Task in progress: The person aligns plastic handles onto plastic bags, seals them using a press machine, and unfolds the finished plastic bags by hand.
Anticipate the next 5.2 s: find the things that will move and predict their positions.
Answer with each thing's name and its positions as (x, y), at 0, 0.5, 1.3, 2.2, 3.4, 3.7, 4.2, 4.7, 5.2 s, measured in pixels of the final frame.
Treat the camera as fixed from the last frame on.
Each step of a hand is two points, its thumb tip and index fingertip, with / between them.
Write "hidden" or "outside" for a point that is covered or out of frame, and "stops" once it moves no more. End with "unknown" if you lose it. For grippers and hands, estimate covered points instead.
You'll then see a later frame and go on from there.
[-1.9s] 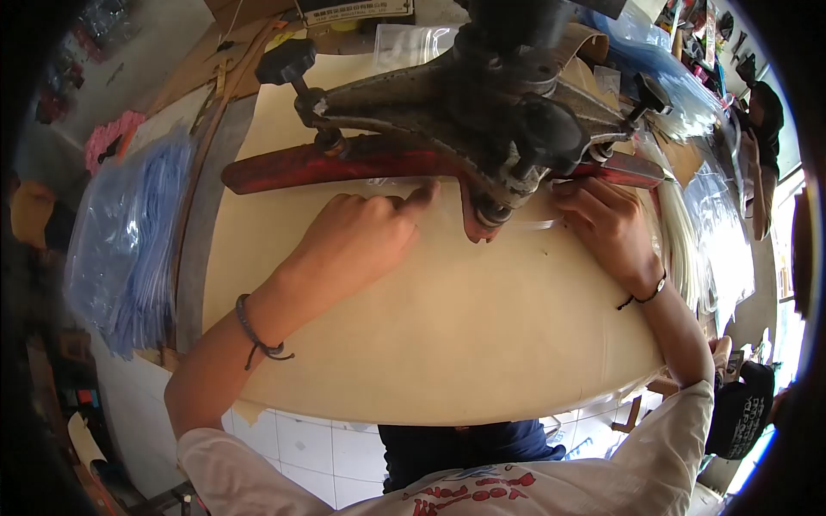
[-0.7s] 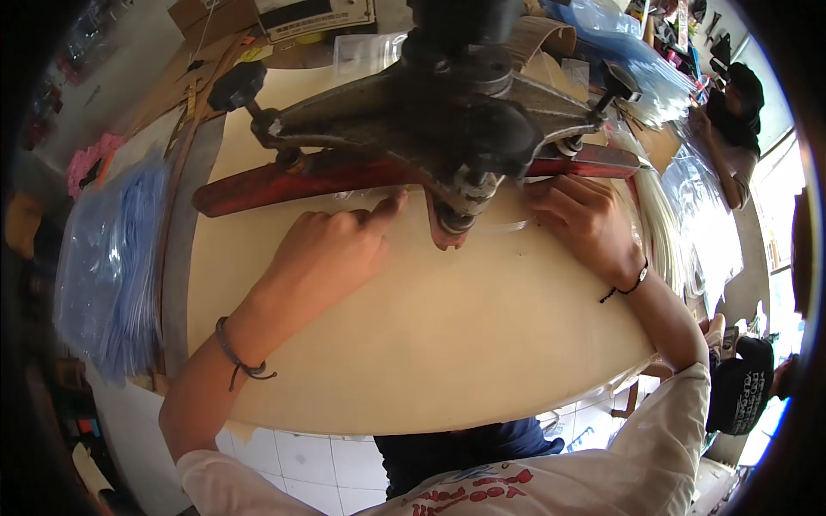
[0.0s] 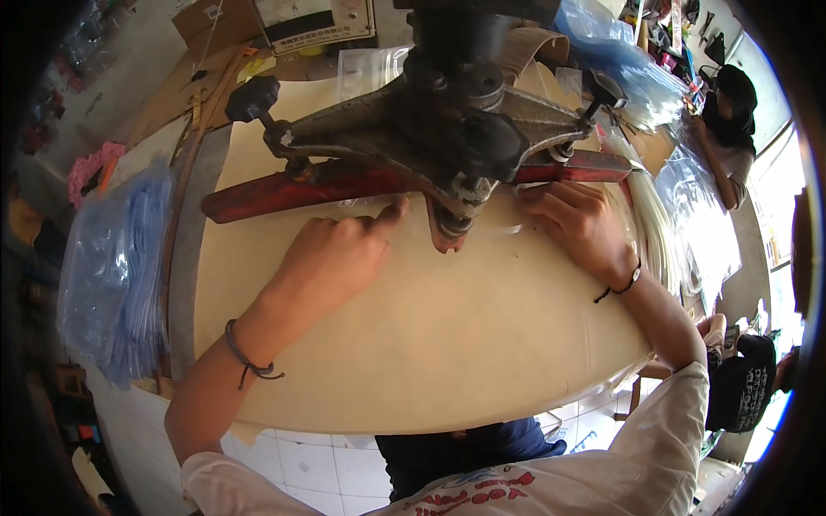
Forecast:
clear plastic bag with handle: (416, 204) (415, 205) (480, 200) stops
left hand: (374, 243)/(393, 199) (372, 243)/(393, 199) (376, 239)/(398, 201) (367, 290)/(381, 247) (313, 434)/(308, 396) stops
right hand: (536, 217)/(535, 210) (534, 217)/(536, 209) (535, 222)/(535, 215) (550, 253)/(539, 233) (612, 332)/(612, 318) (612, 348)/(609, 333) (610, 345)/(610, 332) stops

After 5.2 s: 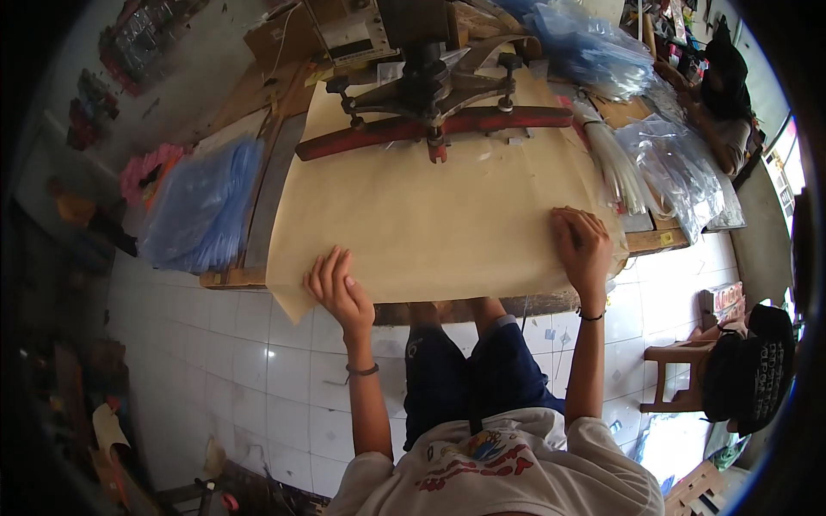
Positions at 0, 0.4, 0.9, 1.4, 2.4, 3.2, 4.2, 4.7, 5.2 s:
left hand: (346, 277)/(348, 252) (346, 276)/(346, 251) (345, 275)/(347, 251) (346, 277)/(347, 253) (350, 277)/(349, 253) (347, 278)/(347, 253) (350, 279)/(351, 256) (349, 279)/(348, 257) (462, 236)/(459, 233)
right hand: (561, 220)/(560, 213) (564, 219)/(562, 213) (564, 219)/(563, 215) (563, 218)/(562, 215) (565, 225)/(566, 218) (564, 225)/(565, 219) (564, 233)/(564, 226) (562, 228)/(564, 223) (494, 205)/(492, 203)

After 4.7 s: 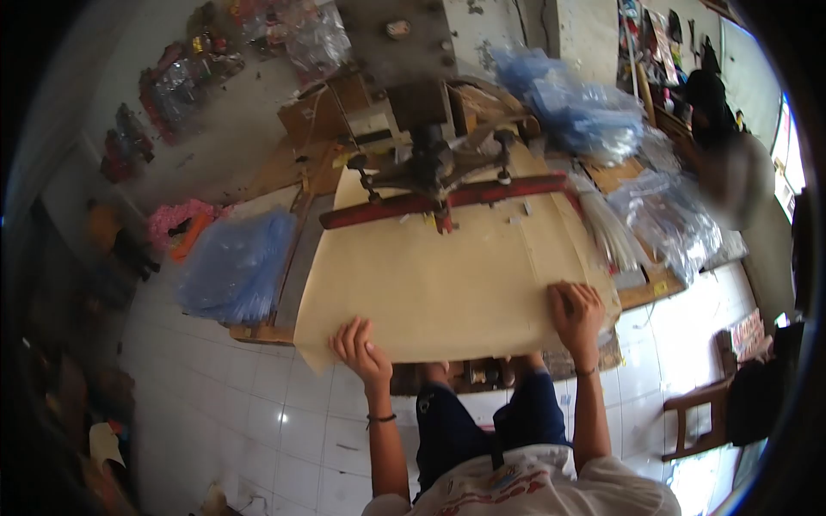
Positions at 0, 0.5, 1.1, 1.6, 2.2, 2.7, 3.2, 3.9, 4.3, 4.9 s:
left hand: (366, 341)/(366, 322) (464, 304)/(462, 301) (528, 308)/(515, 306) (528, 306)/(517, 304) (524, 303)/(511, 301) (414, 241)/(412, 254) (426, 214)/(426, 237) (421, 205)/(423, 239) (424, 214)/(423, 229) (424, 217)/(425, 235)
right hand: (554, 291)/(556, 287) (493, 276)/(492, 275) (502, 220)/(497, 213) (501, 218)/(491, 210) (503, 220)/(491, 212) (502, 226)/(492, 218) (497, 225)/(491, 219) (496, 224)/(489, 219) (497, 223)/(490, 218) (503, 221)/(499, 213)

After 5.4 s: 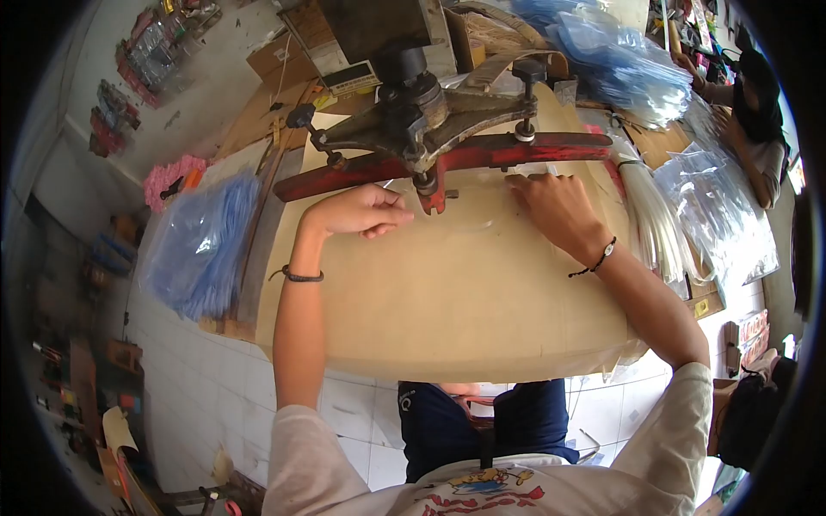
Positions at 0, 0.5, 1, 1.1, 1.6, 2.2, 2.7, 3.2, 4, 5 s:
clear plastic bag with handle: (465, 183) (464, 183) (455, 187) (458, 187) (453, 184) (453, 185) (449, 185) (451, 185) (433, 188) (406, 191)
left hand: (415, 217)/(397, 230) (417, 231)/(397, 181) (428, 220)/(390, 177) (429, 222)/(390, 177) (429, 237)/(387, 188) (421, 212)/(391, 209) (395, 200)/(388, 206) (387, 210)/(390, 192) (375, 210)/(373, 213) (364, 217)/(359, 213)
right hand: (521, 194)/(516, 183) (521, 200)/(522, 186) (498, 219)/(496, 189) (494, 223)/(492, 192) (488, 231)/(491, 194) (486, 233)/(491, 202) (485, 223)/(475, 191) (497, 219)/(494, 179) (493, 221)/(491, 177) (482, 230)/(471, 182)

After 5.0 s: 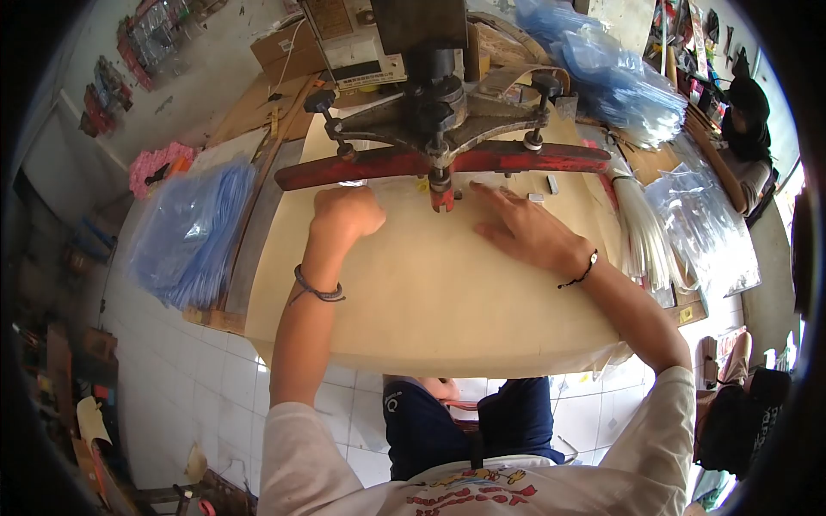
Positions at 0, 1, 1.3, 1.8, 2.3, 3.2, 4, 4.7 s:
clear plastic bag with handle: (413, 188) (414, 229) (428, 276) (411, 312) (507, 346) (461, 322) (460, 351) (465, 355)
left hand: (367, 211)/(360, 208) (375, 285)/(362, 285) (462, 377)/(429, 369) (445, 358)/(434, 312) (448, 296)/(411, 248) (357, 265)/(360, 257) (368, 279)/(380, 279) (372, 282)/(383, 285)
right hand: (486, 230)/(478, 184) (492, 233)/(471, 208) (497, 227)/(486, 206) (492, 237)/(484, 224) (499, 275)/(491, 251) (537, 249)/(524, 233) (567, 298)/(573, 271) (570, 307)/(574, 278)

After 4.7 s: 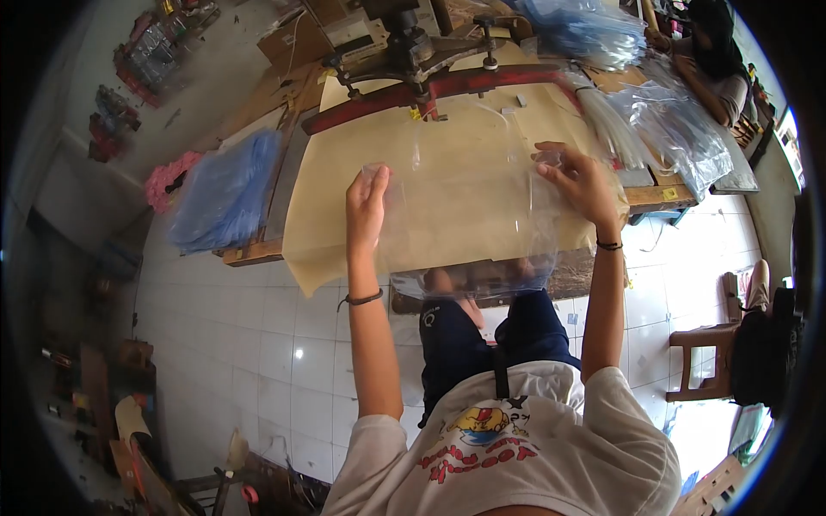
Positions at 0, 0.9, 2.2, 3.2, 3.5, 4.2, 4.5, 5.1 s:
clear plastic bag with handle: (462, 219) (470, 209) (423, 221) (387, 212) (404, 226) (404, 217) (392, 217) (395, 209)
left hand: (381, 166)/(391, 173) (375, 166)/(383, 165) (290, 274)/(284, 291) (299, 319)/(279, 323) (406, 340)/(408, 314) (418, 325)/(406, 312) (397, 314)/(347, 306) (338, 315)/(317, 297)
right hand: (540, 169)/(541, 151) (544, 163)/(543, 150) (573, 154)/(590, 162) (537, 241)/(537, 191) (522, 220)/(516, 204) (490, 190)/(488, 165) (490, 209)/(481, 162) (511, 207)/(520, 178)

